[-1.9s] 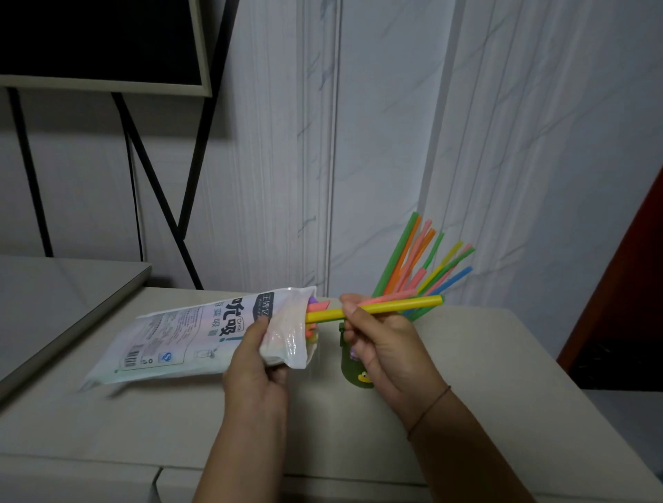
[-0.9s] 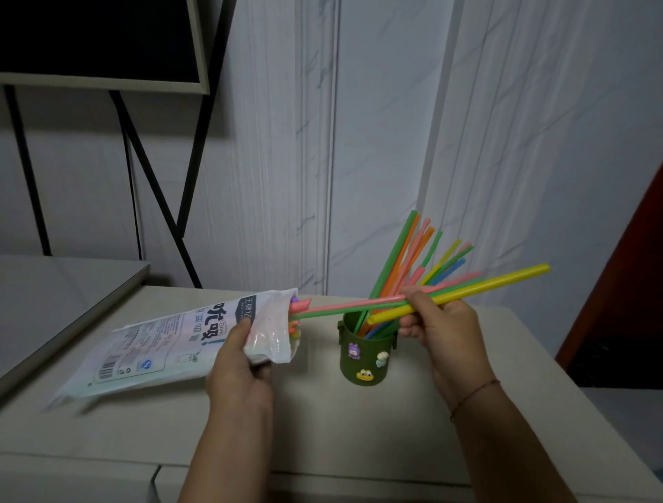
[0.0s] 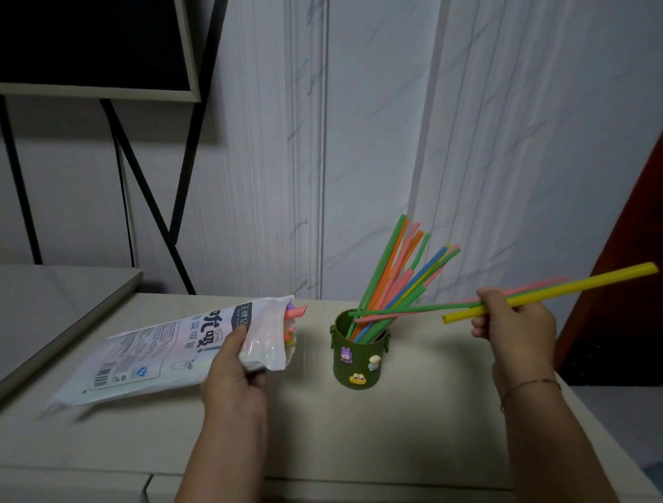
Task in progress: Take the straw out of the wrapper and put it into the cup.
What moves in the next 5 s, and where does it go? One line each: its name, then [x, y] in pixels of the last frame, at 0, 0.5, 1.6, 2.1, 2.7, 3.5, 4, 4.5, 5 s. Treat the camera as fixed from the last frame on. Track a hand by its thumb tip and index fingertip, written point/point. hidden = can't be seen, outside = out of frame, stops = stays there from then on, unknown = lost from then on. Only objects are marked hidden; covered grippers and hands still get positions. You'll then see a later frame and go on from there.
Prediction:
white plastic straw bag: [179, 349] [182, 347] [188, 345] [204, 340] [196, 323] [202, 343] [204, 345] [202, 349] [217, 341]
bunch of yellow, pink and green straws: [508, 299] [497, 294] [399, 305] [396, 308] [393, 295] stops
pair of thick purple and pink straws: hidden hidden hidden hidden [325, 325] [324, 317] [366, 314] [422, 309] [388, 320]
left hand: [249, 323]/[233, 325] [254, 321]/[240, 320] [258, 321]/[241, 322] [270, 321]/[254, 319] [276, 313]/[263, 306] [266, 319]/[254, 318] [268, 320]/[257, 320] [263, 324]/[251, 327] [278, 320]/[268, 321]
right hand: [485, 287]/[481, 299] [477, 283]/[475, 297] [387, 299]/[392, 297] [380, 308]/[383, 308] [334, 316]/[329, 335] [359, 304]/[352, 304] [372, 298]/[365, 300] [423, 294]/[413, 299] [378, 316]/[379, 318]

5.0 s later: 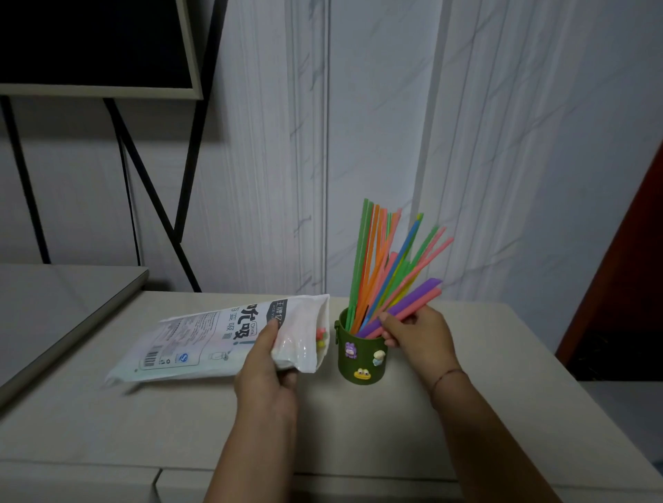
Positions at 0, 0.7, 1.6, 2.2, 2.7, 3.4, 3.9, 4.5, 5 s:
white plastic straw bag: [223, 337] [229, 335] [207, 284] [207, 341] [210, 339] [218, 342] stops
pair of thick purple and pink straws: [394, 314] [393, 316] [390, 300] stops
bunch of orange, yellow and green straws: hidden hidden [355, 344] [338, 318] [344, 314] [359, 309] [386, 304] [468, 299] [416, 297]
left hand: [283, 316]/[273, 317] [289, 314]/[278, 313] [304, 302]/[280, 295] [274, 318]/[259, 316] [282, 318]/[266, 316] [282, 321]/[269, 321] [284, 322]/[270, 323] [274, 324]/[260, 324] [279, 323]/[263, 322]
right hand: [383, 311]/[384, 313] [389, 308]/[389, 310] [354, 309]/[323, 307] [387, 303]/[380, 304] [369, 295]/[363, 300] [355, 299]/[350, 297] [368, 295]/[363, 299] [440, 292]/[434, 298] [390, 304]/[395, 306]

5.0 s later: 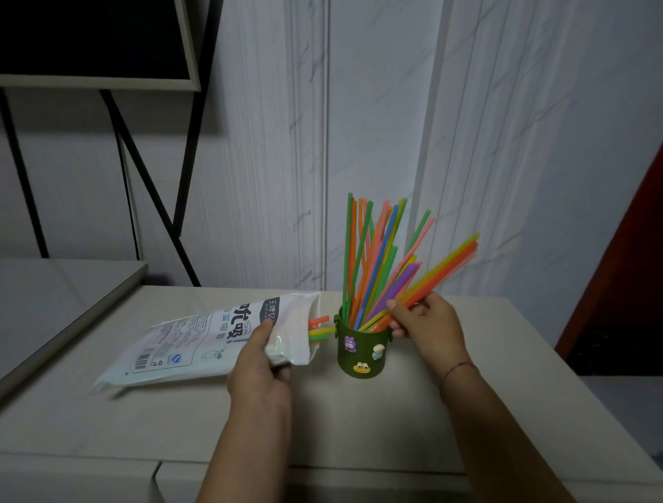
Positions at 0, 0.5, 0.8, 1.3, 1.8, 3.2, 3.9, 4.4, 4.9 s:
white plastic straw bag: [213, 338] [219, 335] [221, 331] [215, 328] [206, 336] [202, 341] [172, 359] [176, 358] [183, 352]
bunch of thin yellow, green and orange straws: hidden hidden hidden [332, 328] [340, 315] [359, 310] [408, 300] [463, 297] [424, 297]
bunch of orange, red and pink straws: hidden hidden hidden hidden hidden hidden [288, 305] [297, 308] [303, 312]
left hand: [279, 317]/[262, 316] [285, 316]/[272, 316] [286, 313]/[271, 311] [287, 311]/[271, 309] [279, 314]/[263, 312] [273, 318]/[257, 317] [238, 319]/[223, 319] [241, 318]/[226, 321] [248, 318]/[233, 320]
right hand: [390, 298]/[395, 300] [397, 294]/[400, 295] [389, 314]/[390, 332] [335, 320]/[333, 317] [358, 300]/[357, 297] [364, 295]/[359, 298] [425, 281]/[420, 285] [466, 281]/[464, 285] [411, 290]/[407, 297]

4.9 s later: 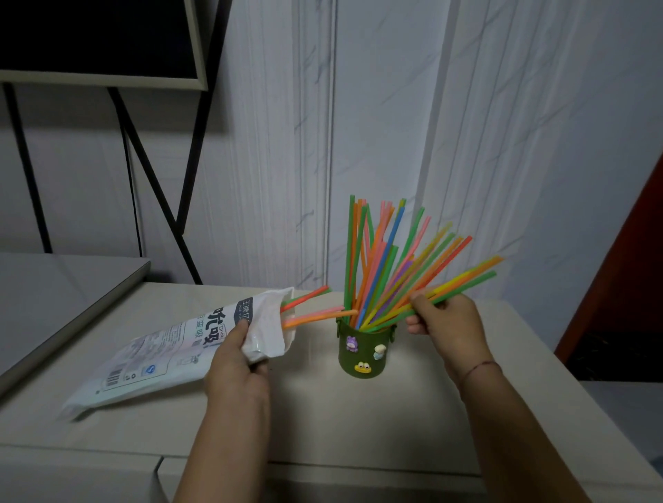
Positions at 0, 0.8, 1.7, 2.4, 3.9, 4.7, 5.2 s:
white plastic straw bag: [186, 348] [206, 335] [185, 339] [213, 335] [227, 333] [206, 292] [208, 262]
bunch of orange, red and pink straws: [306, 311] [329, 324] [347, 312] [394, 303] [423, 296] [428, 287] [428, 287]
bunch of green and pink straws: hidden hidden hidden hidden hidden [359, 308] [352, 339]
left hand: [251, 316]/[236, 318] [277, 314]/[264, 312] [256, 311]/[238, 313] [280, 317]/[263, 318] [290, 316]/[276, 315] [290, 300]/[269, 296] [306, 297]/[285, 283]
right hand: [413, 291]/[409, 299] [339, 316]/[335, 319] [370, 294]/[365, 293] [355, 296]/[352, 298] [410, 294]/[407, 299] [371, 332]/[353, 317] [354, 301]/[326, 304]

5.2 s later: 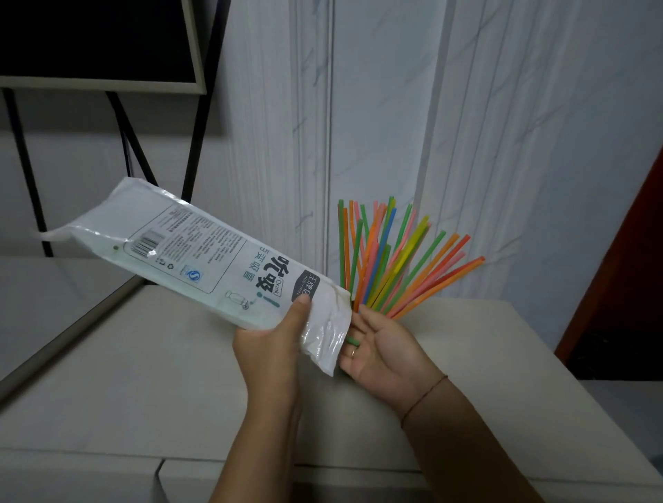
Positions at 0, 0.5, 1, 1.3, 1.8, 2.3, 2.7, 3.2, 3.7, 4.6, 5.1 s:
white plastic straw bag: [207, 264] [207, 261] [205, 309] [193, 327] [208, 328] [230, 327] [197, 338] [201, 338] [175, 346] [215, 327] [179, 346]
bunch of green and pink straws: [351, 340] [351, 348] [333, 322] [337, 314] [358, 310] [370, 310] [409, 303] [439, 300] [424, 302] [406, 298] [469, 296]
left hand: [305, 299]/[284, 285] [304, 295]/[274, 283] [282, 302]/[267, 298] [266, 310]/[251, 305] [278, 312]/[263, 309] [297, 315]/[283, 309] [267, 316]/[254, 314] [270, 319]/[256, 318] [261, 326]/[242, 330] [290, 321]/[271, 321] [260, 326]/[238, 330]
right hand: [353, 303]/[325, 305] [338, 316]/[320, 314] [338, 315]/[333, 314] [376, 303]/[371, 303] [360, 301]/[357, 300] [346, 306]/[340, 303] [416, 288]/[412, 289] [444, 288]/[439, 291] [432, 287]/[425, 291] [374, 294]/[368, 298] [432, 290]/[426, 292]

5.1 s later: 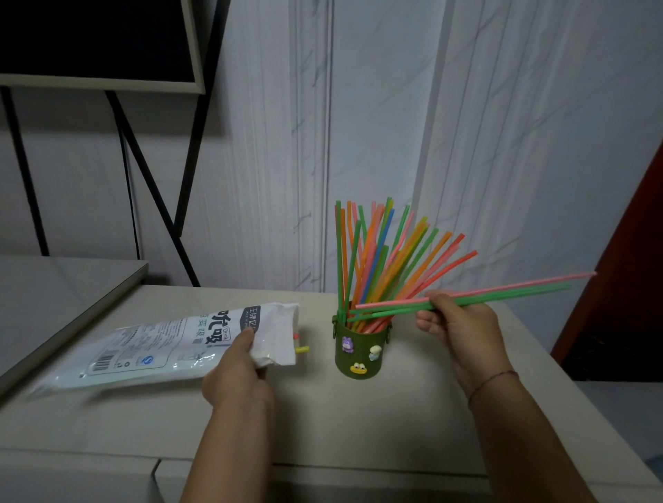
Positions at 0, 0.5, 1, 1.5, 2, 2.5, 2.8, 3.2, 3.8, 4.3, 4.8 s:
white plastic straw bag: [176, 345] [201, 336] [202, 335] [208, 332] [195, 280] [180, 268] [181, 313] [191, 335] [206, 332] [203, 333] [225, 332]
bunch of green and pink straws: [466, 297] [419, 295] [415, 295] [407, 295] [413, 290] stops
bunch of purple, blue, red and pink straws: hidden hidden hidden hidden hidden [328, 347] [321, 333] [333, 320] [338, 316] [345, 309] [356, 306]
left hand: [257, 326]/[236, 330] [276, 325]/[255, 323] [277, 325]/[259, 323] [281, 322]/[263, 318] [285, 301]/[265, 297] [277, 300]/[250, 289] [267, 314]/[251, 307] [263, 319]/[249, 314] [272, 317]/[261, 313] [264, 315]/[254, 309] [282, 316]/[273, 310]
right hand: [430, 291]/[424, 293] [385, 305]/[380, 313] [400, 289]/[400, 312] [376, 306]/[388, 308] [337, 316]/[311, 328] [317, 320]/[301, 322] [325, 321]/[318, 319] [361, 305]/[357, 304] [376, 302]/[370, 299] [380, 293]/[374, 292] [345, 299]/[338, 300]

